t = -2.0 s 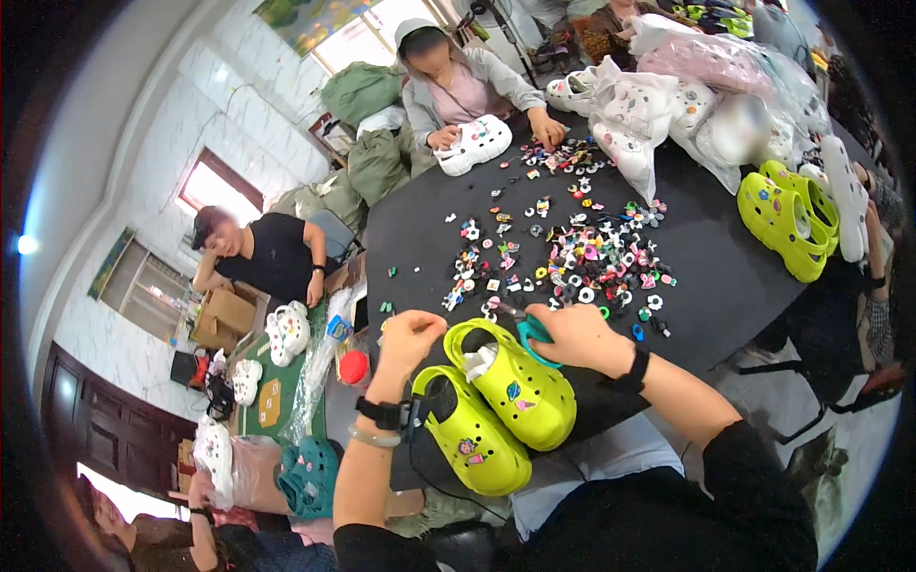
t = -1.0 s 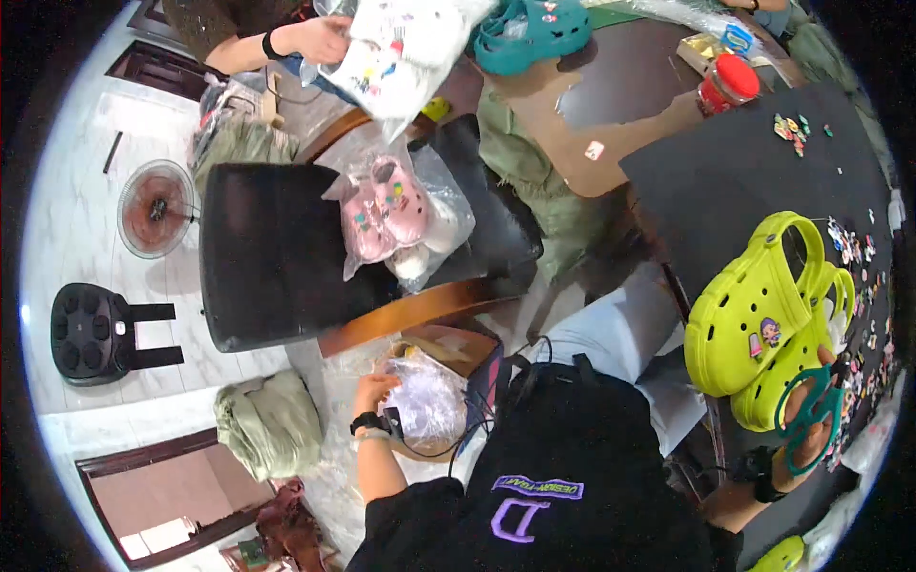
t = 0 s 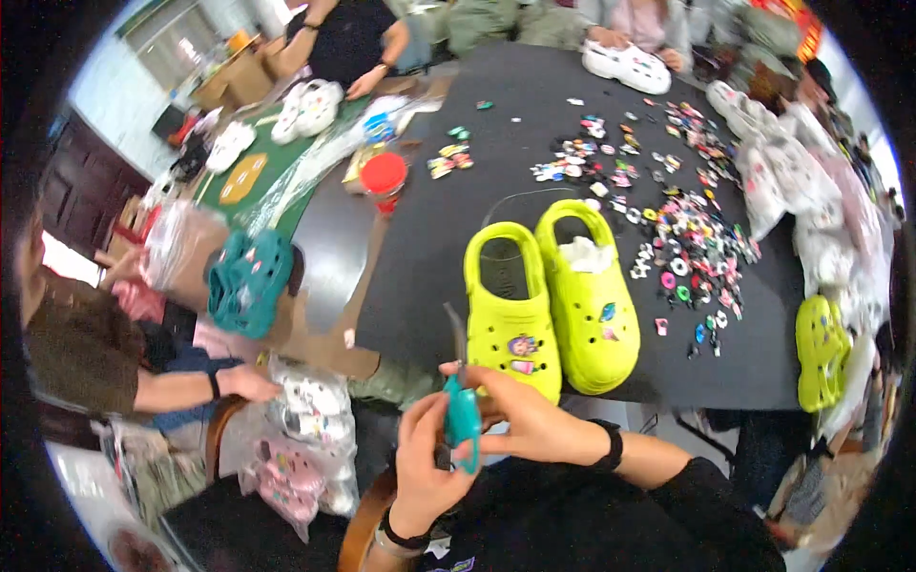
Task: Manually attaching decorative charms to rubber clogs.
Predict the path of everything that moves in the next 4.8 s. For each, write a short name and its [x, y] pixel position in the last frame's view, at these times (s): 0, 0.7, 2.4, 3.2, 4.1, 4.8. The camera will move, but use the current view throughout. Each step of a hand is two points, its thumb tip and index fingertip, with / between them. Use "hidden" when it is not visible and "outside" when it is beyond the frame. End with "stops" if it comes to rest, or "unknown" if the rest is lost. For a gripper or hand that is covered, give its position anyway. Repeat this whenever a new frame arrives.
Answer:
teal-handled scissors: [461, 400] [415, 272] [428, 278] stops
blue star charm: [711, 323] [711, 323] [711, 323] [711, 323] [692, 352] [655, 357]
left hand: [484, 445]/[443, 395] [387, 303]/[388, 261] [482, 359]/[511, 357] [508, 376]/[504, 368] [495, 371]/[492, 369] [498, 372]/[497, 369]
right hand: [462, 456]/[446, 373] [811, 535]/outside [720, 451]/[676, 461] [688, 413]/[657, 439] [684, 361]/[690, 353] [665, 360]/[662, 333]

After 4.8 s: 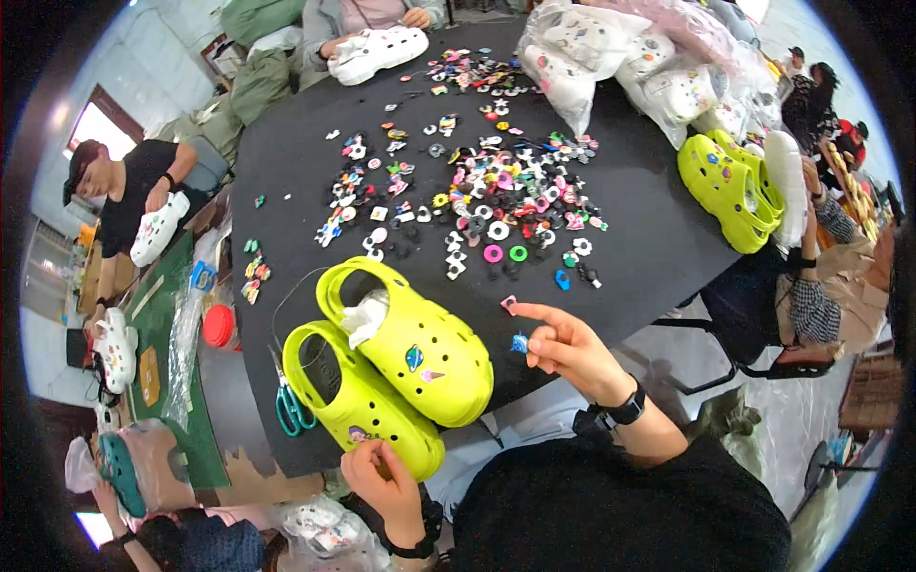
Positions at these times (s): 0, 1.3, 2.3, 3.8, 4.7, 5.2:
blue star charm: [520, 343] [412, 324] [411, 322] [416, 318] [407, 326] [403, 327]
left hand: [382, 447]/[378, 446] [402, 439]/[325, 420] [399, 443]/[324, 424] [391, 445]/[322, 423] [388, 442]/[316, 422] [395, 439]/[320, 421]
right hand: [530, 342]/[515, 312] [421, 328]/[427, 321] [423, 390]/[425, 327] [452, 334]/[431, 322] [435, 364]/[411, 337] [432, 368]/[412, 341]

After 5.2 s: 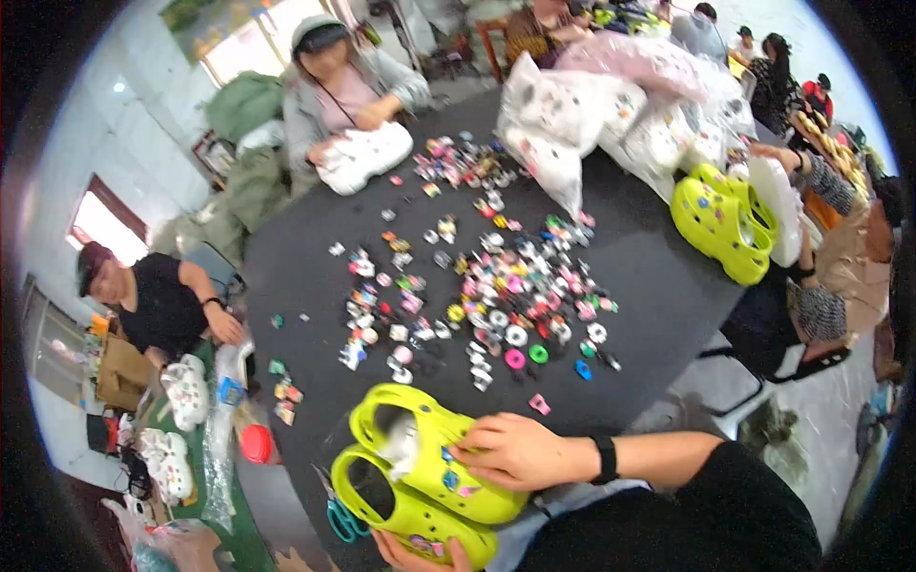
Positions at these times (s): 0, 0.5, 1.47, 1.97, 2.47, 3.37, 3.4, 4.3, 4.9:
lime clog with girl and cup charms: [412, 511] [401, 503] [379, 482] [387, 492] [409, 505] [413, 511] stops
right hand: [477, 475]/[455, 454] [483, 472]/[462, 455] [463, 502]/[442, 470] [461, 503]/[450, 463] [483, 469]/[466, 437] [475, 438]/[464, 435] [474, 437]/[464, 433] [470, 503]/[462, 458] [468, 506]/[459, 464]

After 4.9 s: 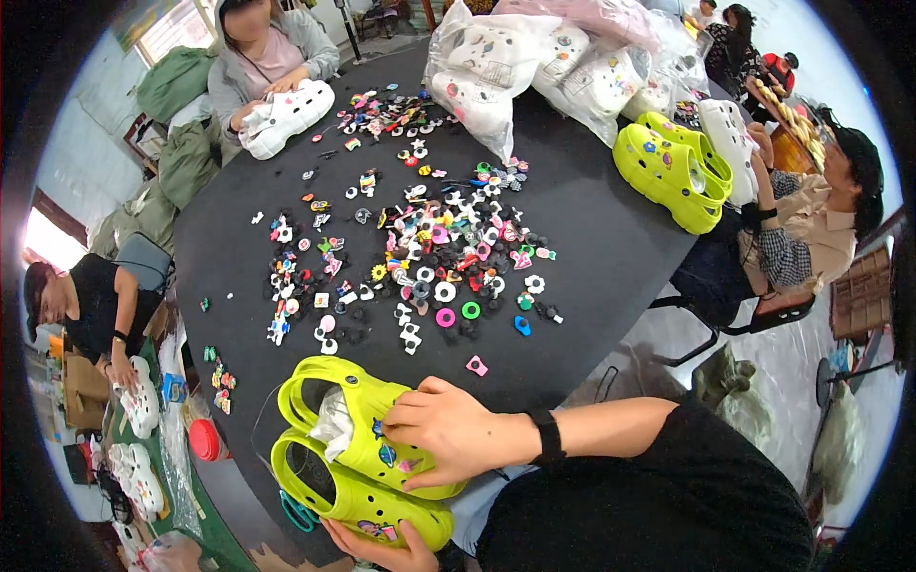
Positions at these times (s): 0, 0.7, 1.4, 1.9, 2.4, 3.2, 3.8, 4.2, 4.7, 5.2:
lime clog with girl and cup charms: [358, 495] [358, 496] [337, 472] stops
blue and teal oval charm: [522, 325] [522, 325] [516, 333] [472, 419] [407, 548] [323, 497] [325, 493] [328, 493] [332, 486] [324, 496]
right hand: [412, 484]/[395, 439] [473, 443]/[453, 412] [522, 343]/[512, 328] [489, 414]/[461, 409] [420, 548]/[400, 541] [427, 467]/[406, 452] [429, 472]/[408, 460] [434, 475]/[415, 465] stops

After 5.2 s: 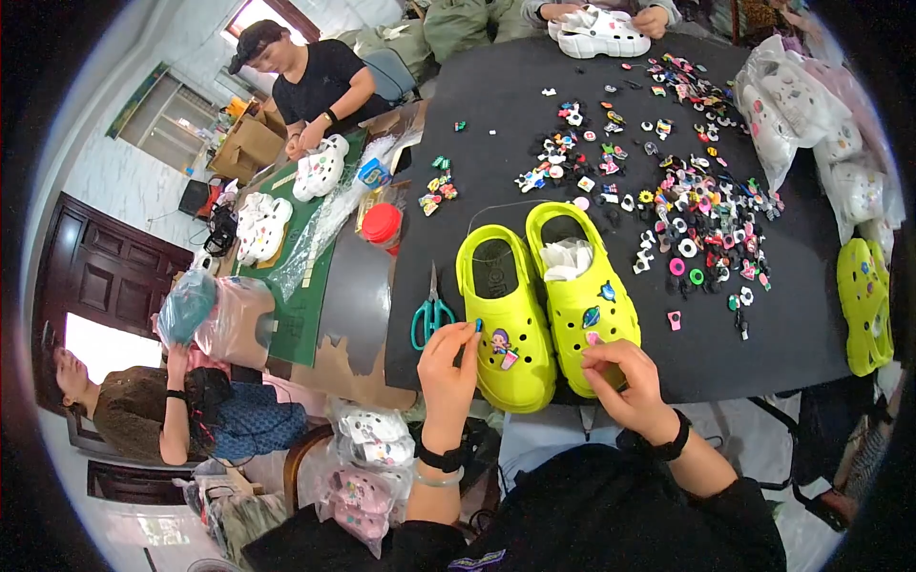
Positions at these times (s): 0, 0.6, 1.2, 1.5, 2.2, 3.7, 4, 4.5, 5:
blue and teal oval charm: [478, 326] [475, 324] [484, 324] [497, 324] [478, 324] hidden hidden hidden hidden
left hand: [474, 337]/[470, 328] [473, 337]/[467, 330] [497, 362]/[485, 335] [511, 360]/[497, 336] [470, 336]/[468, 327] [501, 325]/[500, 294] [507, 320]/[507, 288] [496, 327]/[505, 299] [513, 329]/[523, 304]
right hand: [589, 373]/[589, 355] [588, 375]/[587, 358] [585, 376]/[585, 364] [586, 381]/[583, 372] [584, 377]/[581, 367] [601, 355]/[600, 349] [601, 353]/[599, 349] [598, 359]/[596, 352] [603, 361]/[602, 356]

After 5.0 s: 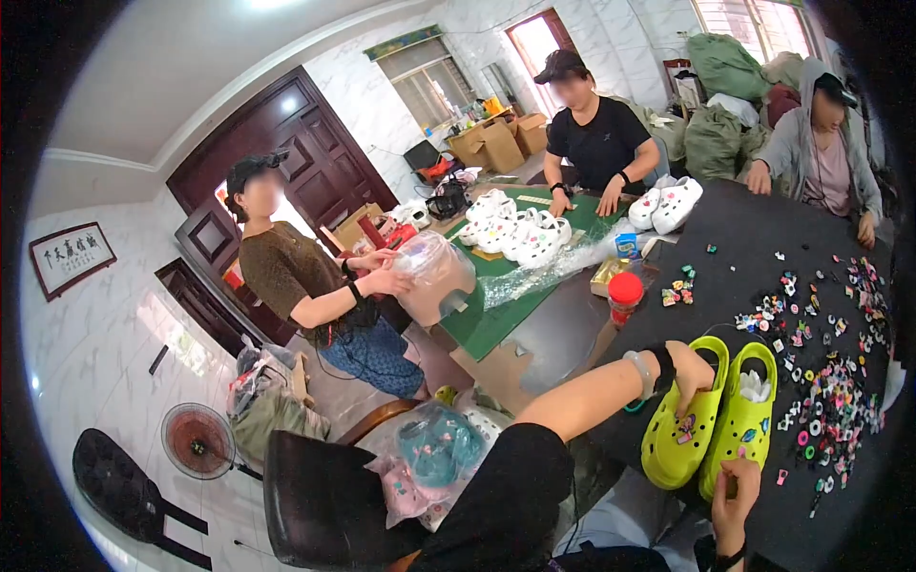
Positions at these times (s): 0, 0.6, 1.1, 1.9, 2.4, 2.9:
lime clog with girl and cup charms: [683, 416] [696, 411] [692, 413] [550, 385] [481, 316] [473, 324]
lime clog with planet and cone charms: [741, 419] [741, 419] [739, 425] [575, 322] [516, 326] [514, 329]
blue star charm: [766, 425] [766, 425] [766, 425] [553, 299] hidden hidden
blue and teal oval charm: hidden [670, 400] [665, 401] [508, 384] hidden hidden
left hand: [678, 421]/[691, 408] [707, 396]/[722, 373] [719, 416]/[732, 396] [527, 328]/[531, 324] [485, 309]/[488, 312] [552, 368]/[543, 352]
right hand: [723, 476]/[728, 470] [740, 491]/[745, 482] [753, 491]/[760, 479] stops

